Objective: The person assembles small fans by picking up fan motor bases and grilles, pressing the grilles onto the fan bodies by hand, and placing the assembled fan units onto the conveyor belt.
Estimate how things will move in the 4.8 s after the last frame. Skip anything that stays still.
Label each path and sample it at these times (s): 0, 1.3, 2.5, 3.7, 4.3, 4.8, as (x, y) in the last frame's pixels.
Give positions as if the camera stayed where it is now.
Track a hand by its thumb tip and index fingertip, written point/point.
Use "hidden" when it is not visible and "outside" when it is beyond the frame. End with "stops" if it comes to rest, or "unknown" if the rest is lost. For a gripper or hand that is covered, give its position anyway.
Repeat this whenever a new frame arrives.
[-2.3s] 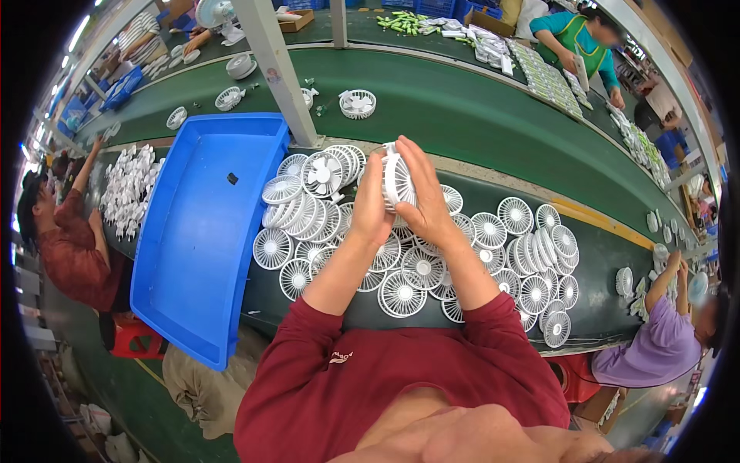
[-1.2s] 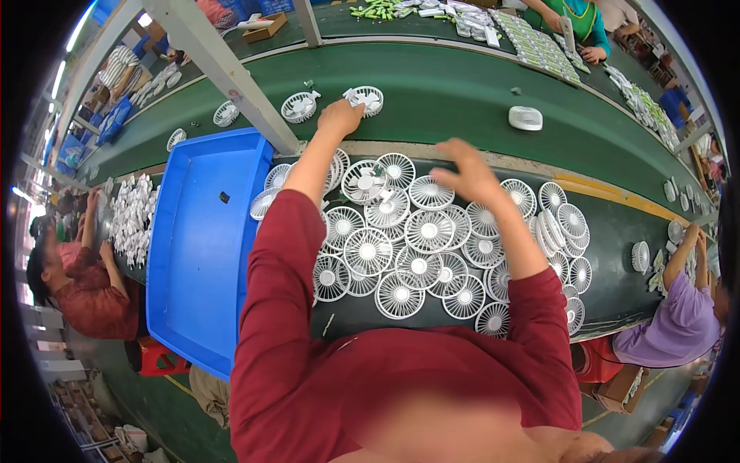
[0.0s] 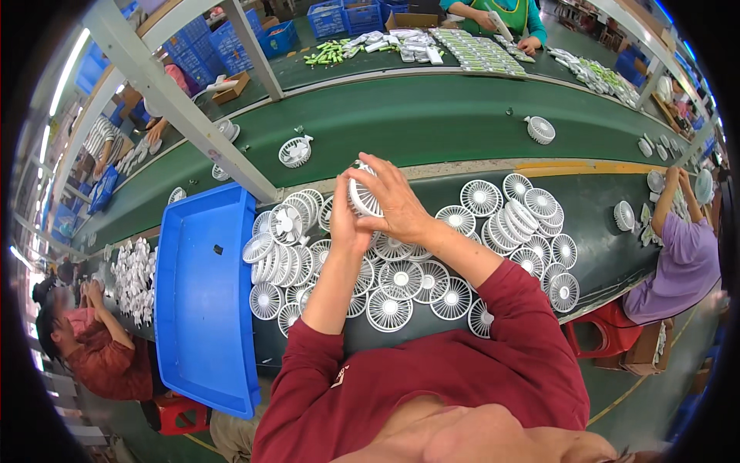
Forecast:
white fan body: (360, 191) (347, 207) (527, 143) stops
white round fan grille: (367, 191) (359, 206) (532, 140) stops
white fan body: (295, 152) (295, 152) (349, 138) (345, 202) (355, 186) (445, 148)
white round fan grille: (361, 199) (361, 199) (361, 199) (363, 196) (368, 183) (447, 143)
left hand: (337, 177)/(356, 167) (336, 212)/(342, 198) (341, 135)/(330, 122) (341, 174)/(361, 167) (361, 177)/(350, 162) (342, 191)/(340, 188)
right hand: (355, 225)/(351, 172) (364, 228)/(353, 178) (412, 166)/(408, 141) (362, 220)/(357, 167) (370, 160)/(359, 162) (390, 235)/(385, 200)

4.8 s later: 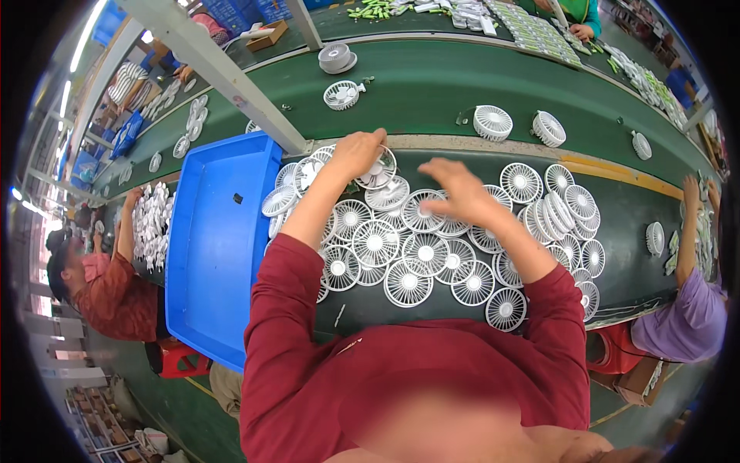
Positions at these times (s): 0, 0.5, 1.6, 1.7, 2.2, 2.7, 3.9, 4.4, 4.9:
white fan body: (375, 167) (374, 145) (374, 171) (377, 173) (387, 150) (503, 106) stops
white round fan grille: (387, 192) (398, 187) (381, 172) (385, 174) (397, 149) (512, 107) stops
white fan body: (341, 95) (341, 95) (341, 95) (341, 95) (341, 95) (408, 87) (397, 190) (360, 215) (356, 216)
white round fan grille: hidden hidden hidden hidden hidden hidden (409, 182) (372, 203) (369, 206)
left hand: (379, 151)/(377, 147) (351, 135)/(356, 129) (356, 153)/(378, 146) (357, 156)/(380, 149) (391, 151)/(377, 131) (400, 92)/(383, 79) (393, 156)/(412, 149) (397, 188)/(370, 162) (384, 182)/(371, 151)
right hand: (424, 206)/(424, 168) (400, 212)/(402, 184) (383, 194)/(380, 146) (381, 206)/(383, 145) (404, 140)/(379, 136) (441, 150)/(445, 116) (431, 160)/(417, 134) (413, 195)/(399, 155) (408, 202)/(402, 147)

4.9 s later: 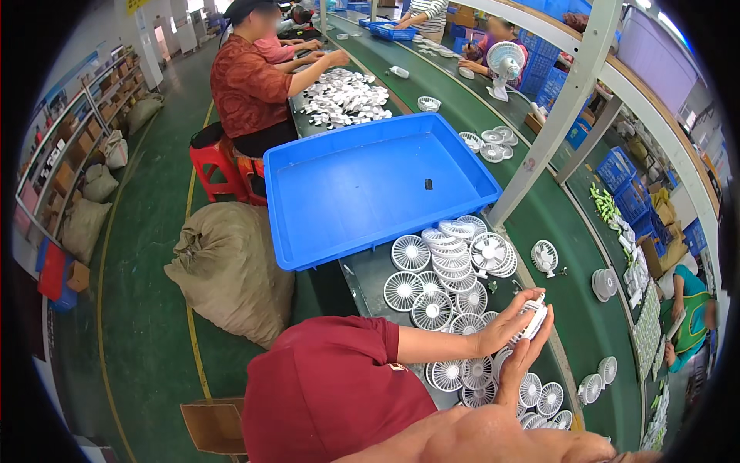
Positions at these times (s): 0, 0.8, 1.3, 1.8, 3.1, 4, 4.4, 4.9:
white fan body: (528, 319) (530, 306) (584, 333) (614, 402) stops
white round fan grille: (535, 323) (537, 306) (589, 334) (616, 403) stops
white fan body: (545, 256) (545, 256) (545, 256) (545, 256) (545, 256) (585, 323) (588, 328) (538, 328)
white round fan grille: hidden hidden hidden hidden hidden (559, 337) (583, 334) (536, 331)
stack of white fan grilles: (605, 284) (605, 284) (605, 284) (622, 322) (532, 345) (511, 352) stops
left hand: (527, 314)/(538, 290) (532, 322)/(538, 289) (514, 350)/(532, 334) (499, 355)/(513, 345) (547, 308)/(541, 304) (564, 302)/(569, 293) (555, 305)/(559, 306) (527, 300)/(538, 310)
right hand: (527, 339)/(548, 309) (542, 323)/(539, 299) (582, 332)/(595, 330) (609, 319)/(618, 317) (491, 362)/(512, 328) (526, 345)/(540, 328) (542, 336)/(582, 318) (504, 339)/(545, 315)

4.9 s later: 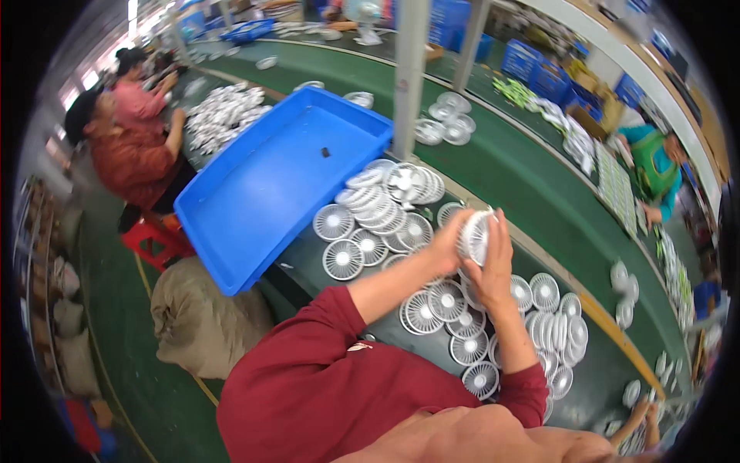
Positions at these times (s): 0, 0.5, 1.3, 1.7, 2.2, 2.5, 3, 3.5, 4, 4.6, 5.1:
white fan body: (473, 235) (469, 227) (556, 231) stops
white round fan grille: (481, 238) (477, 226) (560, 229) stops
white fan body: (404, 182) (404, 182) (415, 184) (426, 163) (446, 197) (446, 207) (436, 217) (451, 201) (476, 205) (496, 202) (478, 191)
white round fan grille: (452, 215) (452, 215) (452, 215) (454, 221) (482, 200) (467, 206) (460, 218) (470, 212) (475, 219) (482, 214) (520, 201)
white fan body: (429, 132) (429, 132) (429, 132) (429, 132) (429, 132) (429, 132) (429, 132) (429, 132) (429, 132) (429, 132) (485, 167)
left hand: (468, 212)/(486, 216) (478, 218)/(474, 204) (411, 177)/(426, 174) (412, 154)/(411, 142) (436, 183)/(442, 186) (441, 193)/(451, 192) (440, 191)/(460, 193) (463, 223)/(452, 181) (473, 223)/(471, 189) (475, 210)/(478, 188) (508, 210)/(506, 191)
right hand: (462, 259)/(492, 218) (489, 240)/(487, 207) (502, 230)/(513, 211) (452, 243)/(451, 214) (493, 198)/(493, 190) (461, 211)/(476, 174) (438, 240)/(465, 185) (472, 216)/(464, 201) (484, 206)/(460, 200) (494, 209)/(482, 193) (517, 210)/(510, 191)

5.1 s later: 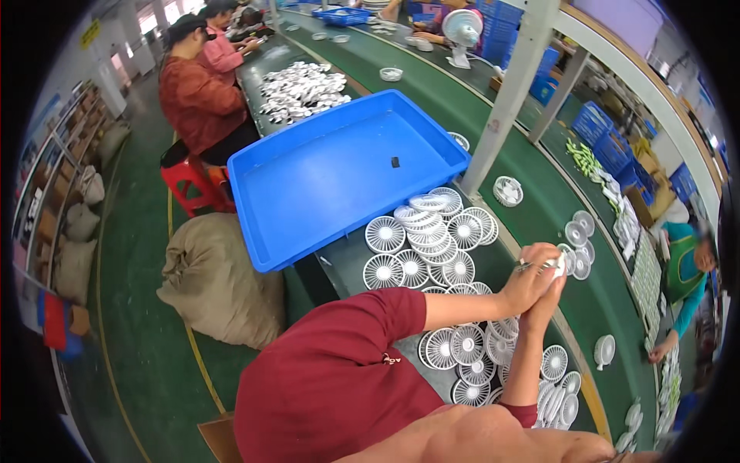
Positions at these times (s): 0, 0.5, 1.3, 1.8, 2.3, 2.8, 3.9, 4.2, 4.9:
white fan body: (553, 264) (605, 295) (632, 373) stops
white round fan grille: (561, 266) (610, 294) (635, 368) stops
white fan body: (554, 240) (565, 257) (567, 263) (563, 240) (569, 254) (572, 264) (510, 248) (539, 266) (538, 269)
white round fan grille: (583, 222) (583, 222) (591, 238) (585, 245) (591, 259) (599, 296) (551, 329) (582, 324) (547, 273)
white round fan grille: (575, 234) (575, 234) (575, 234) (578, 283) (545, 318) (545, 318) hidden hidden hidden
white round fan grille: (579, 266) (579, 266) (585, 273) (587, 275) (539, 324) (539, 324) hidden hidden hidden
white round fan grille: (586, 251) (586, 251) (586, 251) (586, 251) (586, 251) hidden (533, 331) stops
left hand: (550, 273)/(554, 255) (564, 283)/(557, 272) (554, 250)/(552, 248) (548, 230)/(545, 233) (553, 239)/(554, 239) (557, 246)/(557, 245) (498, 218)/(492, 217) (513, 235)/(518, 241) (521, 247)/(537, 262)
right hand: (557, 275)/(555, 254) (610, 300)/(620, 302) (579, 238)/(596, 240) (573, 279)/(575, 281) (578, 261)/(590, 253) (587, 288)/(601, 286) (528, 317)/(540, 298) (564, 307)/(571, 296) (513, 285)/(537, 259)

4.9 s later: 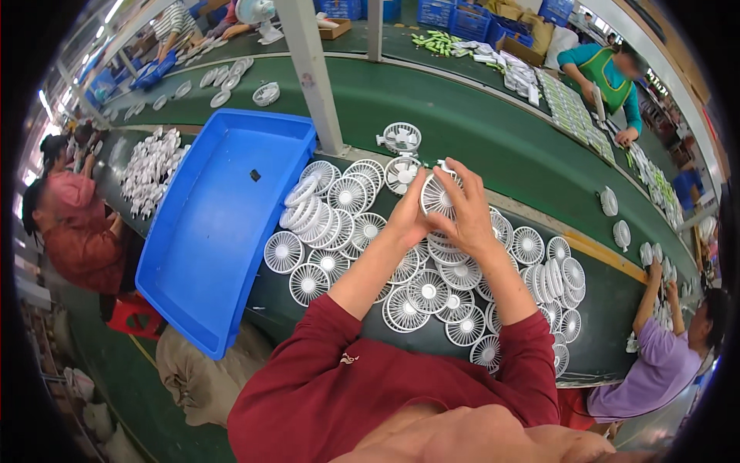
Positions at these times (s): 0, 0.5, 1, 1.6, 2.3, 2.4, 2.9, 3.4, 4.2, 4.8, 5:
white fan body: (436, 192) (426, 185) (519, 184) (542, 200) stops
white fan body: (401, 139) (401, 139) (434, 149) (431, 146) (454, 185) (459, 202) (449, 204) (428, 174) (416, 162) (426, 192) (424, 188)
white round fan grille: (443, 197) (436, 186) (525, 183) (545, 197) stops
white round fan grille: (490, 233) (490, 233) (490, 233) (490, 233) (509, 203) (493, 202) (475, 204) (486, 212) (476, 202) (436, 193) (434, 191)
left hand: (417, 169)/(444, 172) (409, 174)/(422, 163) (428, 151)/(431, 135) (420, 118)/(416, 111) (441, 184)/(441, 174) (444, 180)/(455, 181) (437, 180)/(460, 179) (432, 183)/(429, 152) (391, 157)/(416, 145) (407, 172)/(426, 166) (405, 177)/(418, 168)
right hand: (432, 211)/(438, 172) (423, 200)/(437, 161) (503, 182)/(520, 162) (475, 257)/(477, 213) (511, 196)/(500, 180) (493, 197)/(495, 181) (473, 196)/(477, 175) (492, 196)/(492, 183) (482, 188)/(482, 174) (421, 214)/(437, 165) (420, 204)/(434, 165)

